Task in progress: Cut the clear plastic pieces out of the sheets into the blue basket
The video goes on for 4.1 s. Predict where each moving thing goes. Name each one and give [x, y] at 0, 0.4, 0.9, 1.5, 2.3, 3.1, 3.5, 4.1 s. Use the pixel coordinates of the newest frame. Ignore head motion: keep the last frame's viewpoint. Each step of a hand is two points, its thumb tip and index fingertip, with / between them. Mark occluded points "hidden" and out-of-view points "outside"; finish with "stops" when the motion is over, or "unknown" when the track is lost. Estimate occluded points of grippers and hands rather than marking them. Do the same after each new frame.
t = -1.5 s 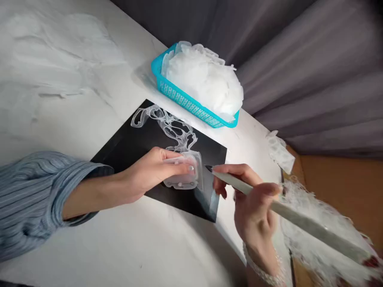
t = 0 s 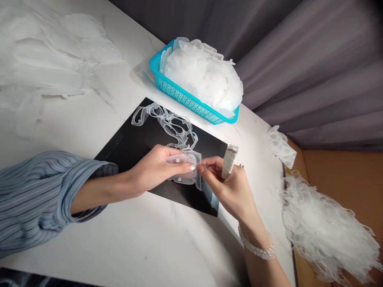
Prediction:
white craft knife: [229, 162] [224, 166] [249, 150] [258, 157] [261, 160] [261, 156] [258, 155] [291, 44]
clear plastic piece: [182, 169] [183, 169] [200, 167] [196, 161] [208, 144] [198, 150] [198, 153] hidden
clear plastic scrap trim: [169, 124] [168, 124] [170, 123] [162, 117] stops
left hand: [196, 164]/[192, 172] [196, 166]/[190, 175] [222, 165]/[223, 176] [206, 152]/[217, 147] [189, 118]/[198, 136] [192, 135]/[209, 133] [192, 135]/[208, 134] [177, 95]/[187, 90]
right hand: [199, 166]/[198, 170] [204, 170]/[203, 177] [226, 152]/[224, 154] [229, 154]/[215, 166] [221, 153]/[216, 152] [231, 151]/[222, 148] [229, 151]/[218, 151] [281, 56]/[274, 50]

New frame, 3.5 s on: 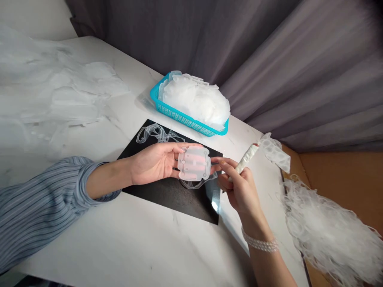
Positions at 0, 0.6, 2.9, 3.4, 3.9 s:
white craft knife: [244, 161] [256, 75] hidden [192, 170] [200, 179]
left hand: [187, 148]/[201, 146] [172, 120]/[181, 113] unknown
right hand: [220, 160]/[212, 160] [251, 83]/[246, 78] unknown

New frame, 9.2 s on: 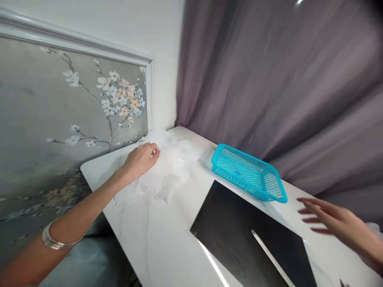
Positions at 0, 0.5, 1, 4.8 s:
white craft knife: [272, 258] [272, 258] hidden outside
clear molded plastic sheet: [160, 155] [163, 156] [161, 141] hidden
left hand: [158, 152]/[159, 154] [171, 148]/[168, 144] [176, 88]/[173, 87] unknown

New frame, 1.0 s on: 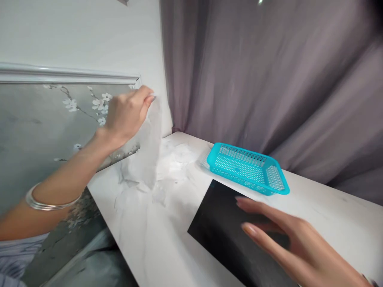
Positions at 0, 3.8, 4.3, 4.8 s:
white craft knife: hidden [376, 283] outside outside
clear molded plastic sheet: [147, 147] hidden [232, 235] [232, 235]
right hand: [240, 224]/[233, 190] [349, 252]/[364, 276] outside [321, 226]/[310, 223]

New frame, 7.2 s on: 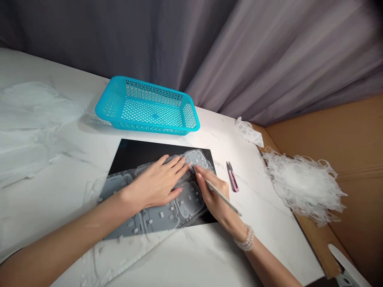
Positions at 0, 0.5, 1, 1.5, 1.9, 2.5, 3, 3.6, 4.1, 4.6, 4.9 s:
white craft knife: [218, 192] [198, 197] [193, 193] [282, 175] [280, 226] [212, 156] [225, 147] [227, 150] [240, 149] [229, 151] [226, 150]
clear plastic piece: hidden hidden hidden [235, 160] [195, 179] [190, 170] [184, 161] [188, 163] [199, 154] [186, 156] [186, 158]
left hand: [183, 186]/[189, 164] [181, 187]/[185, 167] [180, 187]/[186, 167] [178, 185]/[188, 168] [204, 158]/[211, 175] [199, 173]/[184, 181] [190, 149]/[194, 151] [184, 146]/[198, 152] [178, 143]/[186, 151] [178, 153]/[189, 143] [177, 154]/[188, 144]
right hand: [199, 176]/[192, 167] [191, 176]/[185, 167] [190, 174]/[181, 162] [259, 159]/[258, 156] [238, 195]/[213, 179] [201, 166]/[202, 172] [217, 151]/[216, 155] [204, 161]/[206, 167] [209, 155]/[205, 157] [210, 157]/[205, 150] [209, 152]/[201, 157]

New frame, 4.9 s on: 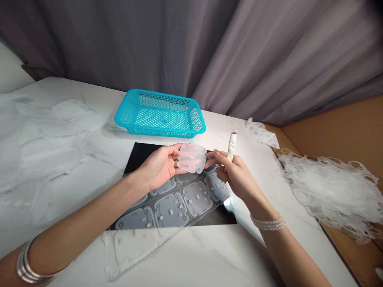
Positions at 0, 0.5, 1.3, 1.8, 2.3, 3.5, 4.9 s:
white craft knife: [231, 149] [212, 102] [246, 182] [237, 192] [230, 219] [324, 182] [238, 191]
clear molded plastic sheet: [163, 201] [163, 201] [157, 199] stops
clear plastic piece: [191, 158] [201, 104] [180, 121] stops
clear plastic piece: hidden hidden [210, 174] [210, 174] [210, 174] [254, 166] [193, 183]
left hand: [182, 154]/[193, 144] [181, 146]/[187, 145] [187, 182]/[198, 167] [195, 201]/[206, 188] [195, 202]/[204, 190] [202, 193]/[209, 186] [203, 178]/[204, 179]
right hand: [213, 151]/[206, 157] [201, 109]/[201, 113] [225, 175]/[217, 174] [215, 183]/[208, 179] [216, 198]/[205, 190] [286, 168]/[279, 165] [223, 175]/[235, 183]

